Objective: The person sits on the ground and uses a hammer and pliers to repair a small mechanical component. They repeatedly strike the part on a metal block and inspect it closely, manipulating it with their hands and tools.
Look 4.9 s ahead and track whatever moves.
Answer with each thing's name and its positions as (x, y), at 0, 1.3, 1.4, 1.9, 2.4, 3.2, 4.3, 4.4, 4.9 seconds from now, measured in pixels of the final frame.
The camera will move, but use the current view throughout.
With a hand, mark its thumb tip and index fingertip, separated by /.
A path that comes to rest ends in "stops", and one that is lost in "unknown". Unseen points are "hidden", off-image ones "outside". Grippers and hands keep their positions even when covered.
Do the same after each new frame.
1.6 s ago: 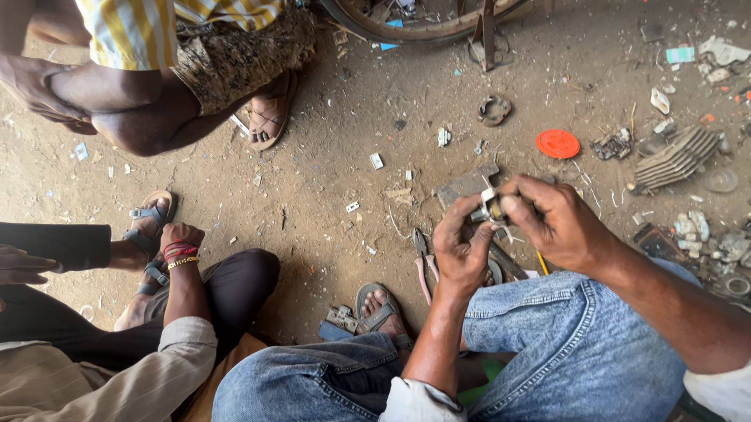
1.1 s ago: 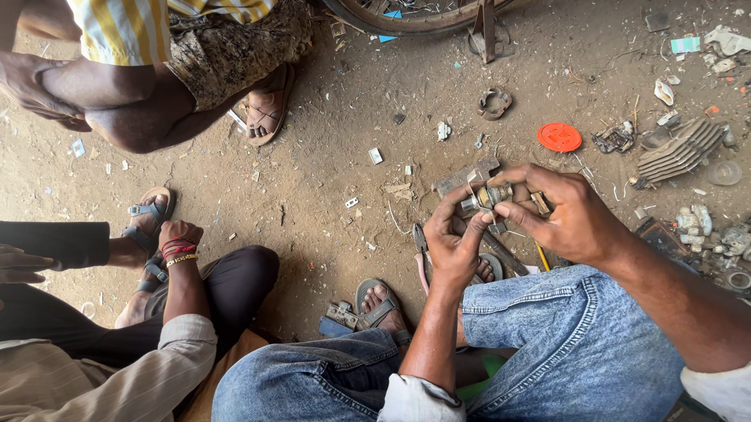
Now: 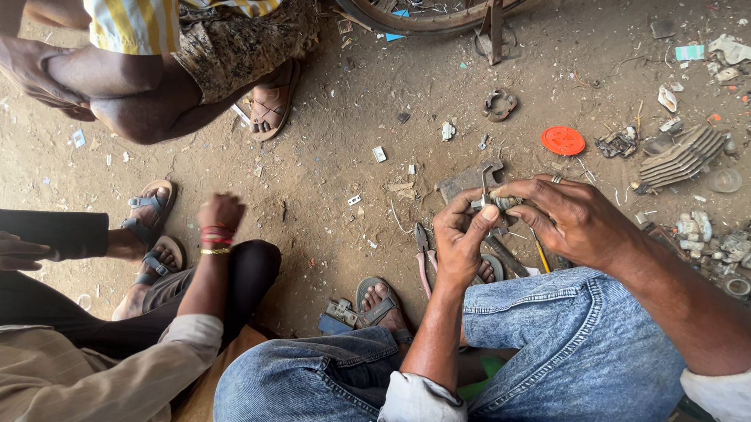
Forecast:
left hand: (492, 210)/(493, 193) (499, 216)/(493, 192) (502, 219)/(492, 190) (500, 217)/(493, 190) (501, 221)/(491, 188) (491, 223)/(504, 206) (502, 244)/(495, 185) (506, 244)/(492, 180) (518, 245)/(495, 172)

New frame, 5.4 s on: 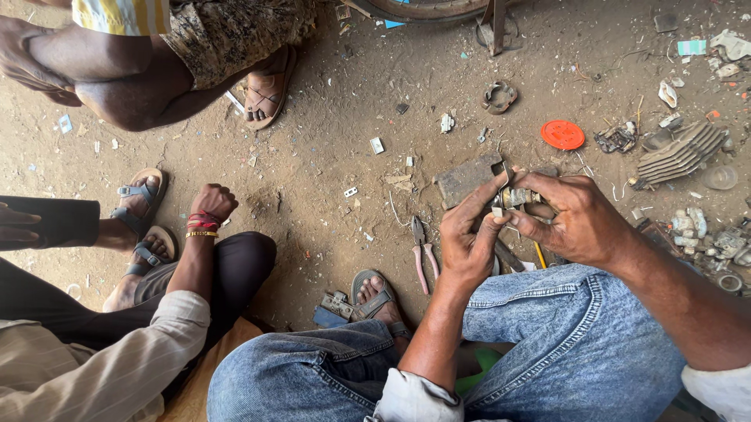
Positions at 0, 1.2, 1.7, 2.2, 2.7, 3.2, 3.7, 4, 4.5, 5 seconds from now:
small metal valve with bracket tabs: (512, 198) (505, 207) (504, 200) (500, 203) stops
right hand: (511, 220)/(512, 181) (510, 219)/(511, 193) (512, 209)/(525, 206) (512, 208)/(515, 209) (516, 219)/(510, 187) stops

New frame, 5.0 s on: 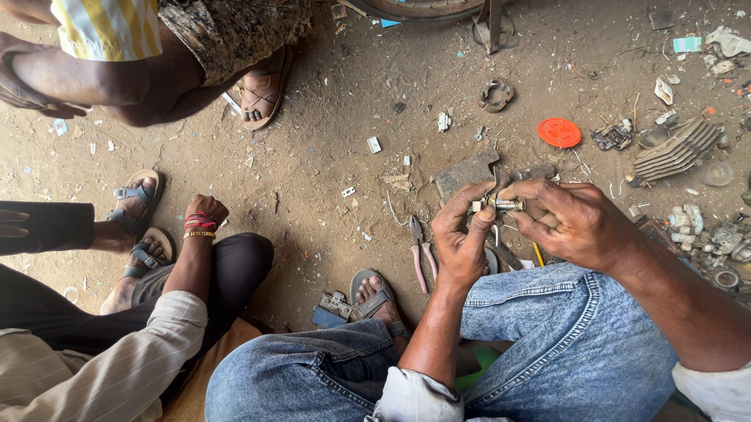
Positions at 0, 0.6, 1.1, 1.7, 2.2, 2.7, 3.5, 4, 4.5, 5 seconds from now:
small metal valve with bracket tabs: (495, 205) (495, 199) (496, 199) (498, 202) (481, 190) (432, 187) (432, 187) hidden hidden hidden
metal valve with brass ring and bracket: hidden hidden hidden hidden hidden hidden hidden (467, 178) (481, 173) (496, 167)
left hand: (494, 209)/(494, 186) (482, 201)/(495, 185) (489, 203)/(497, 181) (497, 204)/(495, 179) (467, 191)/(479, 176) (419, 186)/(447, 183) (414, 185)/(443, 185) (399, 204)/(443, 210) outside (268, 391)/(271, 402)
right hand: (515, 222)/(509, 189) (517, 213)/(514, 174) (512, 217)/(509, 185) (513, 219)/(513, 192) (546, 179)/(526, 186) (496, 184)/(469, 178) (476, 213)/(477, 167) (449, 199)/(442, 187) unknown

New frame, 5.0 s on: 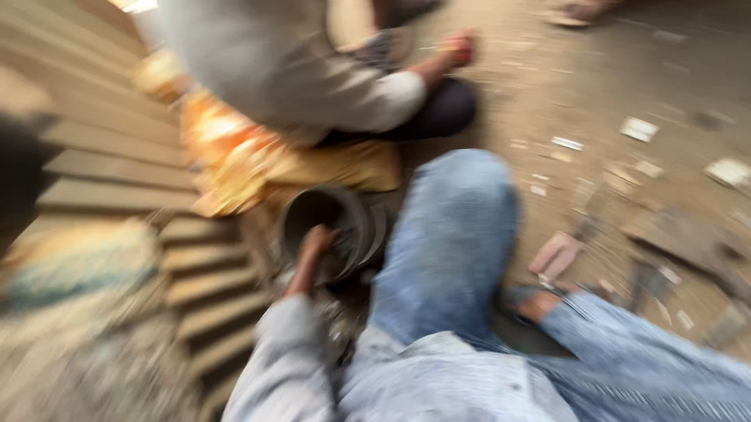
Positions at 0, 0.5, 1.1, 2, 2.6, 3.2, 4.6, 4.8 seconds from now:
metal valve with brass ring and bracket: outside outside (727, 271) (607, 232) (591, 236) (591, 231) (601, 233) (607, 232)
hammer with grey metal handle: outside outside outside (694, 313) (651, 248) (655, 253) (672, 263) (671, 291)
left hand: (350, 220)/(343, 228) (644, 315)/(624, 279) (702, 274)/(700, 271) (599, 228)/(593, 226) (573, 228)/(573, 227) (572, 224)/(573, 222) (578, 223)/(580, 223) (583, 224)/(588, 222)
right hand: (736, 202)/(746, 189) outside (731, 279)/(742, 263) (662, 326)/(664, 330) (630, 273)/(643, 268) (637, 277)/(653, 269) (666, 280)/(681, 271) (658, 305)/(660, 306)

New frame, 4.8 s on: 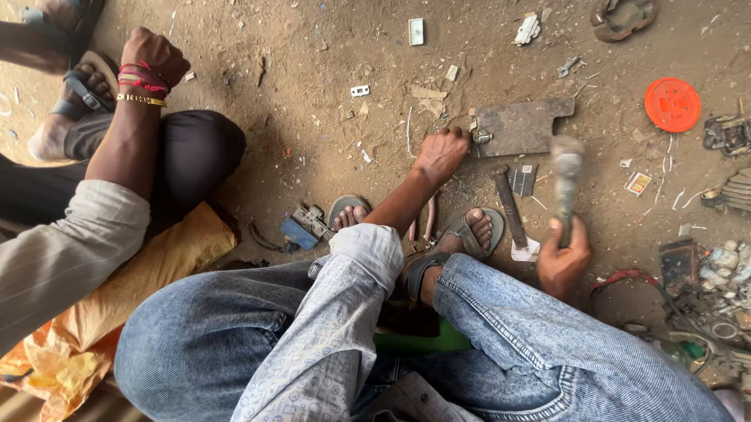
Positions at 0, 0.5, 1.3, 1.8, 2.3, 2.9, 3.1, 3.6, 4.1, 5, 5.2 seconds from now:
metal valve with brass ring and bracket: (479, 136) (476, 139) (474, 145) (486, 165) (532, 210) (518, 254) (512, 249) (523, 222) (538, 225) (555, 249) (555, 245)
hammer with grey metal handle: (566, 185) (602, 206) stops
left hand: (449, 146)/(455, 137) (450, 148)/(455, 138) (462, 152)/(465, 138) (472, 164)/(478, 157) (527, 226)/(514, 192) (497, 227)/(509, 223) (492, 220)/(504, 219) (514, 242)/(499, 201) (522, 240)/(511, 197) (523, 242)/(533, 227) (524, 244)/(535, 223)
right hand: (555, 220)/(562, 212) (501, 171)/(509, 144) (481, 156)/(480, 138) (485, 175)/(486, 157) (550, 218)/(540, 200) (528, 285)/(521, 266) (523, 276)/(514, 258) (564, 215)/(540, 207) (564, 234)/(561, 211) (532, 274)/(545, 226) (556, 276)/(558, 234)

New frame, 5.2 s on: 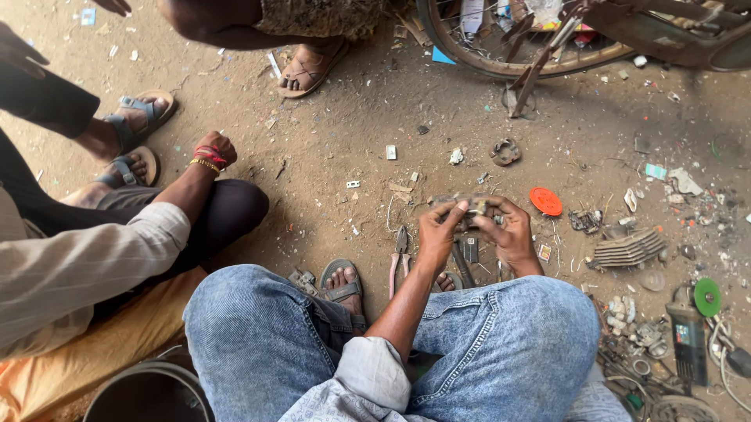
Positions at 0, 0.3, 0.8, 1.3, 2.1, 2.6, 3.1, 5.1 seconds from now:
metal valve with brass ring and bracket: (476, 207) (475, 207) (503, 207) (510, 210) (466, 201) (455, 209) (452, 209) hidden
left hand: (462, 207)/(467, 206) (463, 201)/(466, 199) (498, 212)/(490, 181) (509, 215)/(495, 178) (456, 196)/(489, 188) (448, 190)/(467, 190) (444, 190)/(470, 182) (155, 346)/(148, 353)
right hand: (478, 218)/(477, 201) (515, 209)/(502, 201) (519, 224)/(515, 196) (518, 223)/(519, 204) (497, 202)/(484, 208) (504, 211)/(493, 206) (500, 218)/(497, 200) (291, 308)/(269, 287)

